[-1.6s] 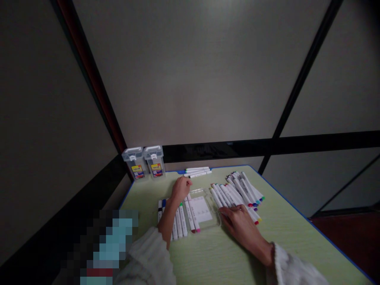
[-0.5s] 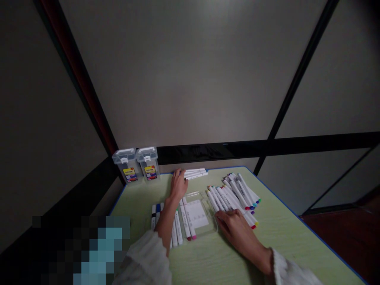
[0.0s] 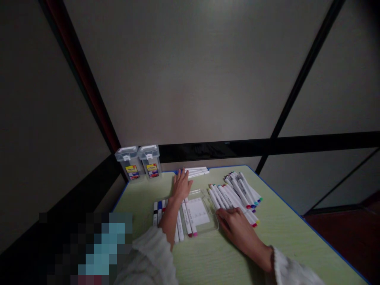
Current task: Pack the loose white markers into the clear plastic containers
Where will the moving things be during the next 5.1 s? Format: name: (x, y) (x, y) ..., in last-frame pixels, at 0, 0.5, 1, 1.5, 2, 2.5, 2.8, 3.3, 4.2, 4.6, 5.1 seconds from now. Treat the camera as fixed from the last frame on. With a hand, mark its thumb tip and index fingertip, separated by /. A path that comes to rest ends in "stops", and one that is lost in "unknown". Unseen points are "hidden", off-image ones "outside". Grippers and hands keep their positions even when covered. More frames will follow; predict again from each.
white marker with teal end: (197, 171) (197, 171) (197, 173) (196, 176) (194, 176) (191, 181) (186, 184) (186, 196) (186, 204) (189, 207) (188, 212)
left hand: (192, 181)/(189, 171) (192, 182)/(189, 174) (188, 183)/(190, 176) (190, 181)/(188, 177) (184, 183)/(187, 180) (183, 192)/(185, 185) (189, 198)/(187, 193) (197, 212)/(191, 207) (207, 224)/(202, 212) (204, 215)/(202, 212) (195, 206)/(193, 206)
right hand: (221, 217)/(219, 221) (221, 216)/(220, 222) (221, 217)/(220, 222) (221, 217)/(220, 222) (221, 216)/(220, 222) (218, 217)/(220, 223) (214, 214)/(212, 214) (204, 224)/(199, 220) (202, 230)/(205, 234) (205, 234)/(203, 237) (203, 237)/(203, 243)

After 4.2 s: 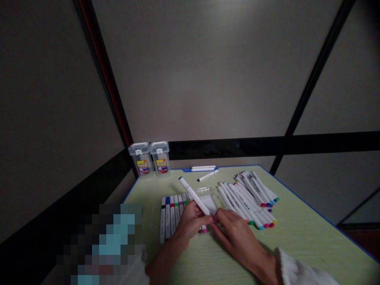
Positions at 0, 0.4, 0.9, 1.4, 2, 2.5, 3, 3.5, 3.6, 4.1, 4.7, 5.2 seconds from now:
white marker with teal end: (195, 196) (199, 198) (198, 203) (198, 206) (198, 208) (197, 209) (199, 211) (201, 213) (201, 213) (203, 216) stops
left hand: (217, 218)/(211, 207) (215, 207)/(211, 206) (204, 197)/(202, 200) (203, 199)/(193, 190) (199, 199)/(189, 188) (198, 200)/(188, 190) (197, 202)/(189, 188) (201, 205)/(196, 190) (202, 207)/(198, 191) (203, 208)/(203, 197) (203, 209)/(205, 202) (203, 207)/(204, 196)
right hand: (212, 223)/(215, 229) (215, 228)/(213, 231) (213, 232)/(213, 238) (212, 235)/(213, 240) (207, 235)/(207, 231) (207, 237)/(207, 231) (208, 243)/(200, 231) (207, 243)/(199, 234) (207, 243)/(199, 235) (206, 241)/(201, 236) (207, 240)/(201, 236) (206, 239)/(200, 232)

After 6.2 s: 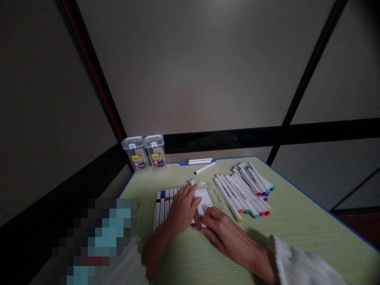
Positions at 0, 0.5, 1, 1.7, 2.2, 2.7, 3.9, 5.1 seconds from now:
white marker with teal end: (198, 203) (198, 202) (198, 202) (198, 201) (198, 199) (199, 198) (201, 195) (216, 190)
right hand: (202, 229)/(197, 230) (201, 228)/(195, 218) (199, 224)/(195, 216) (200, 224)/(196, 215) (202, 217)/(205, 221) (203, 219)/(197, 211) (208, 215)/(206, 216) (221, 207)/(219, 211)

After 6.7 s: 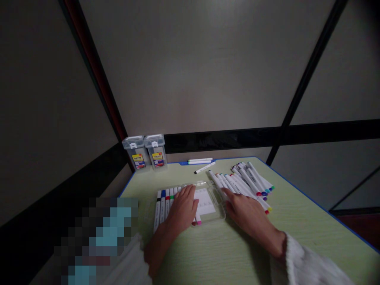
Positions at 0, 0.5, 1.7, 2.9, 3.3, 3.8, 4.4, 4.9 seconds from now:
white marker with teal end: (219, 187) (219, 187) (237, 187) stops
right hand: (231, 203)/(223, 191) (232, 205)/(224, 192) (243, 202)/(239, 195) (214, 222)/(216, 229) (214, 221)/(215, 228) stops

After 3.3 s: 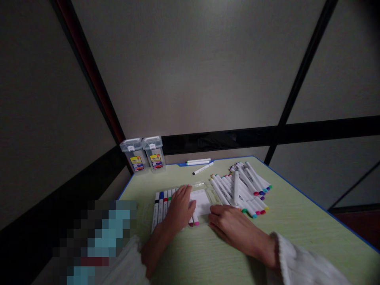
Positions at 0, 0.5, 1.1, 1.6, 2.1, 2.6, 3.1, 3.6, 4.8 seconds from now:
left hand: (193, 201)/(193, 188) (196, 191)/(197, 184) (198, 177)/(197, 170) (200, 177)/(199, 174) (200, 177)/(200, 175) (200, 177)/(200, 178) (200, 177)/(199, 179) (197, 176)/(198, 178) (190, 178)/(190, 181)

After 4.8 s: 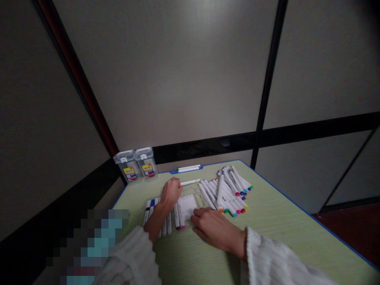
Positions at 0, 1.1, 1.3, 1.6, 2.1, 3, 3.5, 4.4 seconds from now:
white marker with black end: (190, 182) (183, 190) (181, 193) (181, 193) (187, 198) (188, 196) (185, 198) (183, 207)
left hand: (180, 185)/(180, 188) (175, 196)/(177, 198) (174, 199)/(176, 201) (173, 201)/(176, 201) (181, 205)/(184, 204) (187, 215)/(186, 214) (189, 217)/(189, 218) (185, 212)/(191, 209)
right hand: (196, 227)/(196, 228) (196, 228)/(196, 228) (196, 228)/(196, 227) (195, 227)/(196, 229) (193, 223)/(184, 205) (193, 225)/(181, 207) (189, 226)/(180, 211) (194, 219)/(186, 216)

